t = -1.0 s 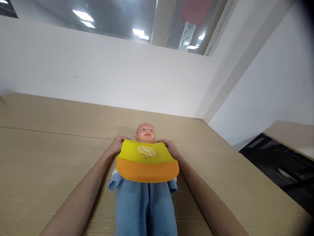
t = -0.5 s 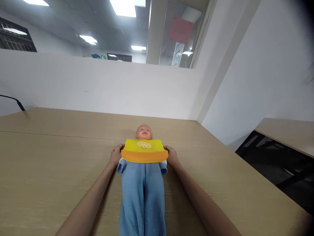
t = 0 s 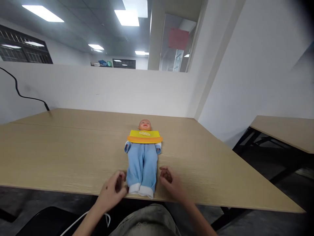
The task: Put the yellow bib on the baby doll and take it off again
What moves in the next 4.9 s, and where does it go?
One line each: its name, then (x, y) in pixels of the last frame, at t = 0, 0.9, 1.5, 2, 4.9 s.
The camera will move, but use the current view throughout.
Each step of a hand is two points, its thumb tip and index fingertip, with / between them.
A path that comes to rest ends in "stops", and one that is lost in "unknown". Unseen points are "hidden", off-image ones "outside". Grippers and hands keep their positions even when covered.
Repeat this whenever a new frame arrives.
left hand: (123, 183)/(125, 180) (133, 187)/(139, 180) (126, 191)/(127, 182) (128, 188)/(129, 176) (133, 124)/(137, 129)
right hand: (161, 176)/(159, 169) (149, 191)/(144, 183) (154, 194)/(153, 181) (155, 196)/(154, 175) unknown

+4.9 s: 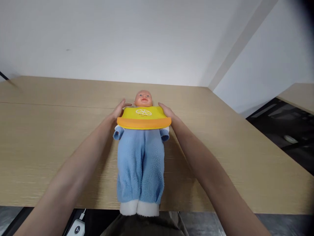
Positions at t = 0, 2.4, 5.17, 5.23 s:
yellow and orange bib: (144, 117) (145, 155) (144, 170) (145, 168)
baby doll in blue overalls: (142, 143) (142, 194) (140, 220) (140, 218)
left hand: (126, 99)/(133, 105) (131, 133)/(134, 127) (135, 135)/(135, 131) (135, 135)/(134, 130)

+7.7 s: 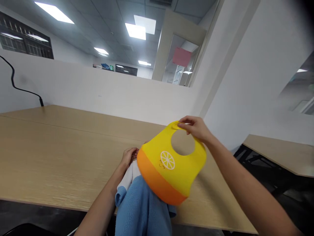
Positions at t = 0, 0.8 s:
yellow and orange bib: (168, 163) (191, 153)
baby doll in blue overalls: (142, 200) (144, 190)
right hand: (177, 125)/(179, 124) (201, 123)/(202, 123)

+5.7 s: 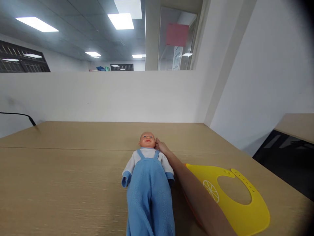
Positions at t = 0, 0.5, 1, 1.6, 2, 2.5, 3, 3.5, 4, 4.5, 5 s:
right hand: (155, 137)/(151, 141) (162, 147)/(159, 149) (181, 230)/(176, 215) outside outside outside outside outside outside outside outside

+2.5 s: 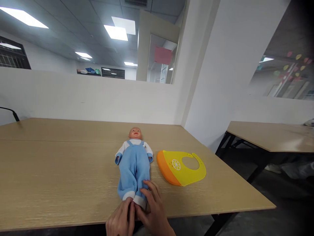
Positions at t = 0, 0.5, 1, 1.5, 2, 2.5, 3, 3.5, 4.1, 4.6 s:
left hand: (131, 206)/(132, 199) (130, 207)/(129, 203) (131, 209)/(130, 205) (131, 209)/(131, 204) (125, 202)/(128, 191) (125, 202)/(132, 193) (127, 202)/(130, 193) (123, 203)/(124, 191) stops
right hand: (140, 202)/(139, 191) (142, 204)/(140, 192) (141, 204)/(140, 192) (142, 205)/(139, 193) (144, 205)/(139, 193) (144, 205)/(139, 193) (143, 201)/(141, 192) (146, 202)/(140, 194) (145, 201)/(140, 196) (150, 208)/(141, 197)

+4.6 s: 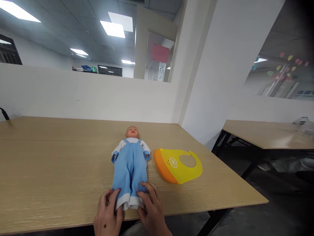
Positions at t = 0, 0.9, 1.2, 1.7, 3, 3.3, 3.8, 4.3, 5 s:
yellow and orange bib: (178, 165) (178, 165) (178, 165) (177, 165) (135, 189) (131, 151) (133, 143) (133, 145) (132, 149)
baby doll in blue overalls: (131, 159) (131, 159) (131, 159) (131, 159) (131, 159) (131, 159) (131, 159) (131, 159) (133, 144)
left hand: (117, 201)/(119, 190) (118, 201)/(118, 190) (119, 200)/(118, 189) (118, 200)/(118, 190) (85, 175)/(103, 178) (115, 140)/(118, 142) (124, 130)/(122, 135) (124, 136)/(124, 137) (127, 136)/(127, 136)
right hand: (147, 206)/(138, 195) (181, 186)/(181, 177) (209, 174)/(210, 174) (190, 169)/(191, 164) (159, 157)/(148, 150) (151, 122)/(148, 131) (142, 126)/(145, 130) (141, 136)/(141, 136) (139, 138)/(137, 135)

